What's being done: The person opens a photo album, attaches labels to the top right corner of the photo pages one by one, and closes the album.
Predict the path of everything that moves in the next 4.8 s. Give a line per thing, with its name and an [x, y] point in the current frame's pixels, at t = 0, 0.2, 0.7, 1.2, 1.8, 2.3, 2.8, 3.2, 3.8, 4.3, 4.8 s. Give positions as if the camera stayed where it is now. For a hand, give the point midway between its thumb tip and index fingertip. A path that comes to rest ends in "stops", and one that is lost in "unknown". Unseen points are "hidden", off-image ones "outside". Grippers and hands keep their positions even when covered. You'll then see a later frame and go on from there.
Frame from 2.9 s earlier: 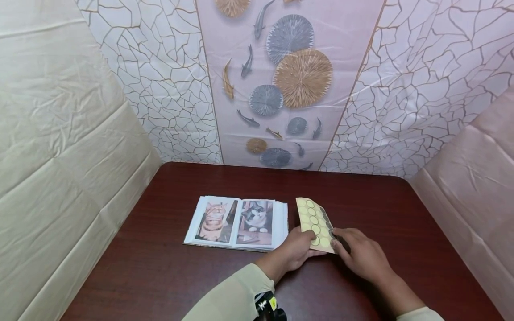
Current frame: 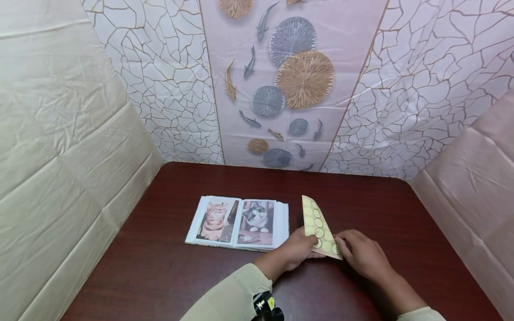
round gold sticker: hidden hidden hidden [341, 237] [343, 234] [335, 234] [328, 236] [328, 237] [329, 238] [329, 236] [329, 233]
left hand: [324, 231] [323, 231] [322, 231] [323, 234] [322, 234] [324, 236] [323, 237] [315, 241] [310, 239] [304, 240] [285, 236]
right hand: [340, 238] [341, 238] [343, 236] [348, 236] [353, 234] [343, 234] [336, 234] [336, 234] [337, 236] [337, 234] [337, 230]

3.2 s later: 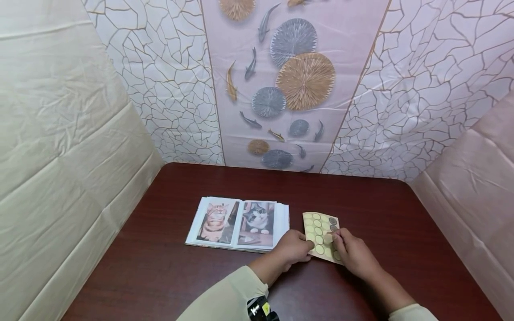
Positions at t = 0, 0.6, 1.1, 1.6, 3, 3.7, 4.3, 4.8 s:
round gold sticker: [328, 238] [329, 239] [330, 238] [330, 234] [319, 224] [313, 221] [301, 215] [293, 211]
left hand: [316, 242] [311, 241] [304, 241] [286, 238] [257, 237] [246, 236] unknown
right hand: [337, 235] [338, 238] [338, 235] [337, 231] [328, 223] [322, 219] [310, 214] [301, 209]

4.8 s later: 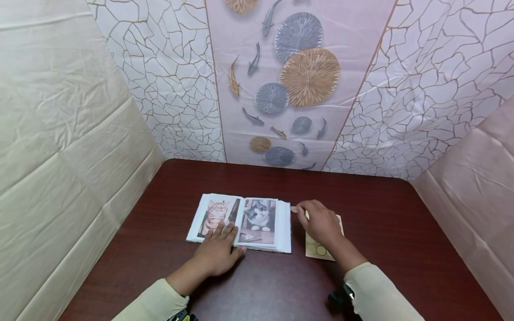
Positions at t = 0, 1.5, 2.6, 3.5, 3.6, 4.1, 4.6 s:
round gold sticker: [295, 210] [275, 204] [262, 199] [254, 197] [253, 197] [249, 195] [246, 194]
right hand: [303, 208] [283, 201] [272, 198] [264, 195] [263, 195] [259, 194] [255, 193]

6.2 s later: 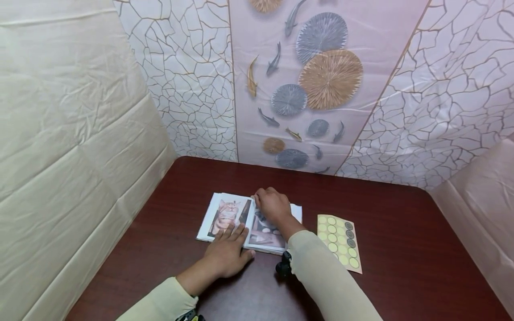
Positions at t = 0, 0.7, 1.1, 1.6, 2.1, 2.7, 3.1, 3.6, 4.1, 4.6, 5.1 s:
right hand: [262, 195] [260, 196] [259, 197] [258, 204] [254, 202] [253, 208] [250, 208] [253, 208] [275, 209] [291, 214] [304, 218]

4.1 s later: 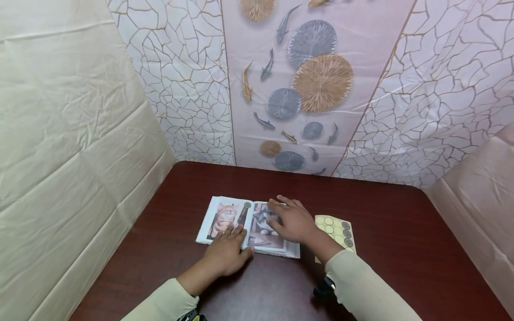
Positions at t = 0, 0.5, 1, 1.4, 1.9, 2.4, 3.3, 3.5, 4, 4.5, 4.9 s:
left hand: [255, 237] [259, 234] [264, 232] [266, 232] [274, 233] [283, 237] [296, 242] [298, 243] [305, 244] [311, 245] [316, 246]
right hand: [272, 210] [288, 215] [300, 218] [311, 223] [322, 228] [332, 233] [345, 245] stops

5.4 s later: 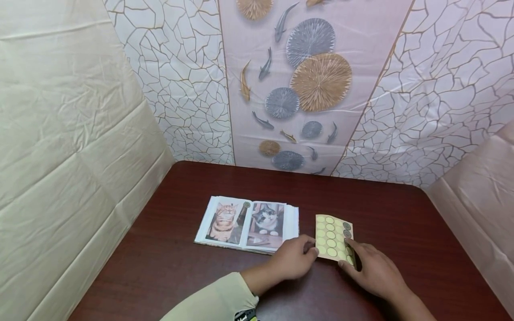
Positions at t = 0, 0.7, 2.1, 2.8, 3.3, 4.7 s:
yellow sticker sheet: [335, 239] [335, 239] [330, 243] stops
left hand: [320, 244] [322, 241] [328, 246] [325, 244] [326, 245] [332, 246]

